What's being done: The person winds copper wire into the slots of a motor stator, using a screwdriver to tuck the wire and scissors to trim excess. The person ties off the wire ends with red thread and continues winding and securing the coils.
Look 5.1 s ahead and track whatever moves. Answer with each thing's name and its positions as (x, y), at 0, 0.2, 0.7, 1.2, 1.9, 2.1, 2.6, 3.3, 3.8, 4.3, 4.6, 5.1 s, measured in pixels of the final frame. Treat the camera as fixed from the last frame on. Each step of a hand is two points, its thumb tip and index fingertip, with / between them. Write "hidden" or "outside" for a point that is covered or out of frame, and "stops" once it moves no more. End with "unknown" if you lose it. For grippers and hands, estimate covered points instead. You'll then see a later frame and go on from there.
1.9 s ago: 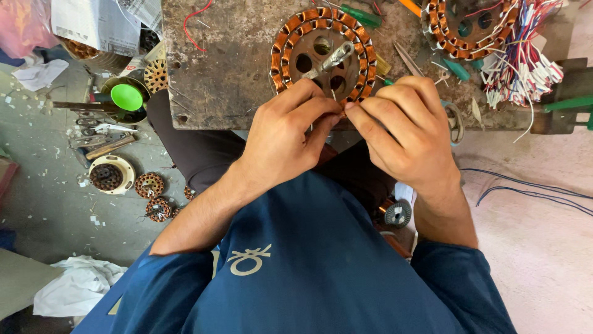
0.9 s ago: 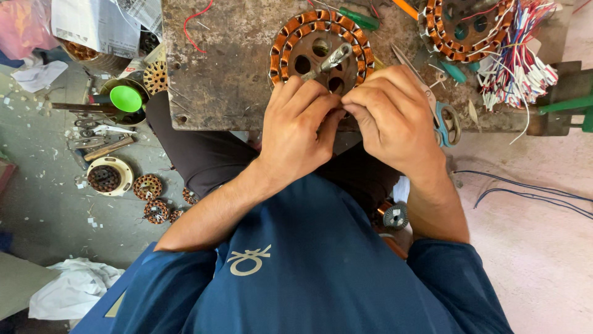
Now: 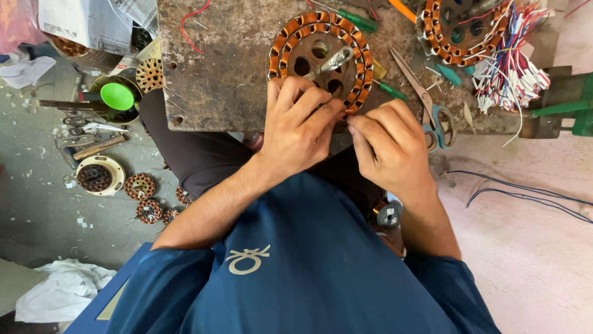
left hand: (338, 116)/(341, 102) (335, 117)/(339, 101) (337, 115)/(340, 102) (338, 119)/(339, 106) (334, 123)/(338, 106) (333, 124)/(337, 107) (334, 124)/(337, 108) (336, 123)/(338, 112) stops
right hand: (353, 125)/(353, 119) (360, 127)/(352, 121) (361, 126)/(351, 113) (362, 125)/(356, 116) (354, 123)/(359, 117) (348, 127)/(354, 121) (349, 129)/(355, 123) (350, 111)/(356, 105) (348, 108)/(354, 104) (349, 112)/(354, 106) (345, 127)/(351, 121) (346, 130)/(352, 124)

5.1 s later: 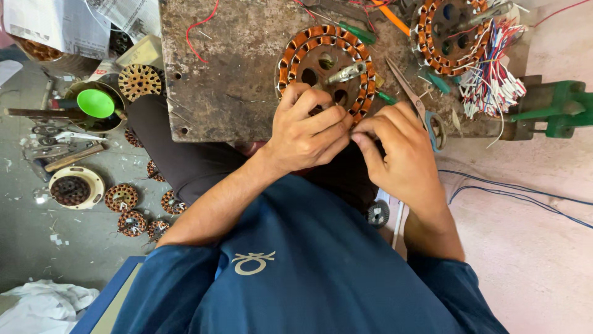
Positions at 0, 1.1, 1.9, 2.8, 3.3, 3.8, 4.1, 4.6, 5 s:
copper-wound motor stator with shaft: (325, 76) (330, 78) (329, 79) (332, 79) (332, 79) (332, 78) (335, 80) (339, 80) (344, 77)
left hand: (348, 133)/(348, 120) (350, 132)/(351, 121) (353, 132)/(351, 120) (351, 130)/(351, 121) (351, 132)/(351, 122) (351, 131)/(351, 121) (352, 130)/(353, 125) (353, 124)/(356, 115) (353, 119)/(357, 111)
right hand: (356, 135)/(363, 129) (360, 117)/(366, 112) (358, 132)/(364, 130) (359, 122)/(366, 118) (359, 120)/(365, 117) (359, 124)/(364, 122) (366, 116)/(372, 111) (427, 138)/(437, 120) (422, 148)/(434, 133)

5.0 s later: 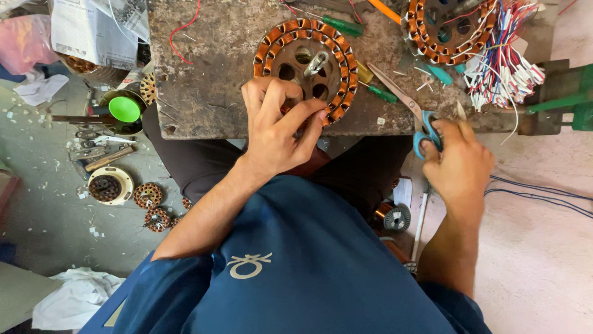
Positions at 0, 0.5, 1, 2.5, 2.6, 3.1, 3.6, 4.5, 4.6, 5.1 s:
copper-wound motor stator with shaft: (305, 71) (304, 74) (305, 74) (309, 76) (309, 77) (309, 78) (310, 84) (310, 90) (310, 86) (311, 79)
blue-handled scissors: (415, 109) (355, 191) (348, 188) (422, 121) (417, 110) stops
left hand: (321, 114)/(321, 106) (317, 109)/(314, 102) (317, 113)/(316, 106) (317, 118)/(315, 110) (317, 116)/(316, 109) (319, 122)/(321, 109) (320, 130)/(321, 116) (318, 128)/(321, 114) (319, 126)/(320, 113) (319, 114)/(316, 104)
right hand: (425, 146)/(437, 127) (403, 225)/(354, 230) (391, 214)/(354, 229) (408, 153)/(424, 144) (415, 140)/(432, 123) (353, 135)/(339, 119) (339, 127)/(333, 110) (342, 132)/(330, 118) (339, 126)/(331, 113) (337, 111)/(348, 96)

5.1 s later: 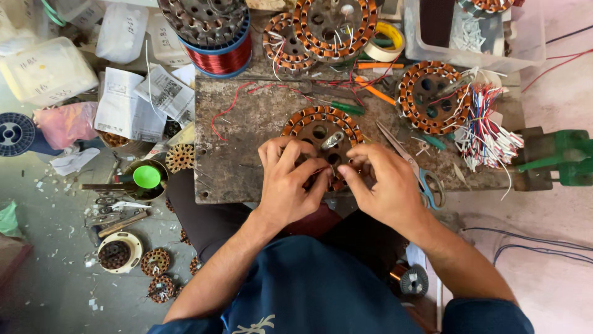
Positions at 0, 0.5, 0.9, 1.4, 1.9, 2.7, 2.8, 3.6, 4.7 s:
copper-wound motor stator with shaft: (322, 147) (324, 147) (323, 152) (323, 156) stops
red lead wire: (224, 111) (224, 111) (224, 111) (224, 111) (226, 119) outside outside outside outside
red lead wire: (318, 171) (314, 170) (316, 175) (308, 174) (284, 169) (282, 178) (282, 180) (285, 153) (344, 150)
left hand: (327, 173)/(325, 165) (326, 174)/(321, 167) (312, 186)/(314, 169) (301, 190)/(300, 171) (217, 144)/(224, 134) outside outside outside outside
right hand: (342, 171)/(350, 159) (329, 188)/(337, 173) (332, 177)/(339, 171) (332, 173)/(338, 173) (331, 175)/(344, 170) (307, 209)/(321, 194) (314, 200)/(321, 184) (333, 166)/(342, 162) (332, 166)/(343, 162)

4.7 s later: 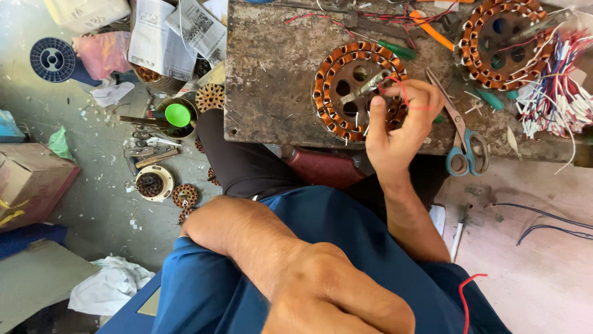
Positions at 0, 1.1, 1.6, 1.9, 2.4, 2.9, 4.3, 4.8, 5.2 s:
copper-wound motor stator with shaft: (360, 91) (360, 91) (360, 91) (360, 91) (360, 91) (355, 77) (357, 83) stops
red lead wire: (463, 299) (458, 318) (390, 92) (404, 94) (410, 85) (217, 42) (344, 127) stops
red lead wire: (394, 80) (380, 97) (376, 114) (382, 114) (380, 109) (371, 57) stops
left hand: (370, 304)/(378, 322) (419, 281)/(425, 280) (387, 99)/(392, 93) (401, 94)/(405, 90) (410, 81)/(419, 79) (201, 28)/(209, 24) (359, 128)/(356, 117) (364, 112)/(363, 105) (369, 112)/(367, 107)
right hand: (376, 99)/(391, 94) (390, 108)/(386, 104) (382, 110)/(380, 117) (384, 110)/(387, 119) (381, 114)/(386, 122) (380, 117)/(404, 87) (365, 109)/(375, 109) (396, 134)/(404, 128) (359, 150)/(349, 135)

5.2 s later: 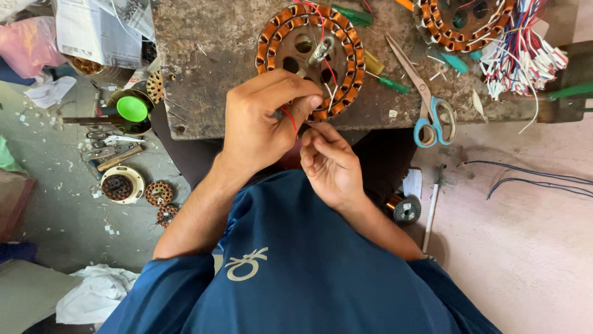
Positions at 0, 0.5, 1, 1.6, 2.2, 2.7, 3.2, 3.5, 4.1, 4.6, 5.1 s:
red lead wire: (290, 116) (291, 112) (294, 112) (292, 108) (288, 85) (280, 116) (287, 114) (287, 112) hidden hidden hidden
left hand: (319, 98)/(316, 92) (320, 94)/(316, 88) (321, 95)/(319, 89) (317, 98)/(319, 89) (287, 103)/(282, 68) (304, 105)/(306, 99) (305, 115)/(305, 106) (304, 116)/(302, 108) (321, 119)/(318, 109) (324, 121)/(322, 111) (318, 119)/(321, 107)
right hand: (319, 135)/(308, 120) (332, 144)/(334, 131) (315, 107)/(324, 102) (330, 102)/(325, 101) (332, 111)/(318, 101) (322, 106)/(324, 105) (326, 101)/(325, 97) (325, 102)/(325, 99) (330, 95)/(334, 96) (344, 104)/(347, 101) (340, 122)/(333, 116)

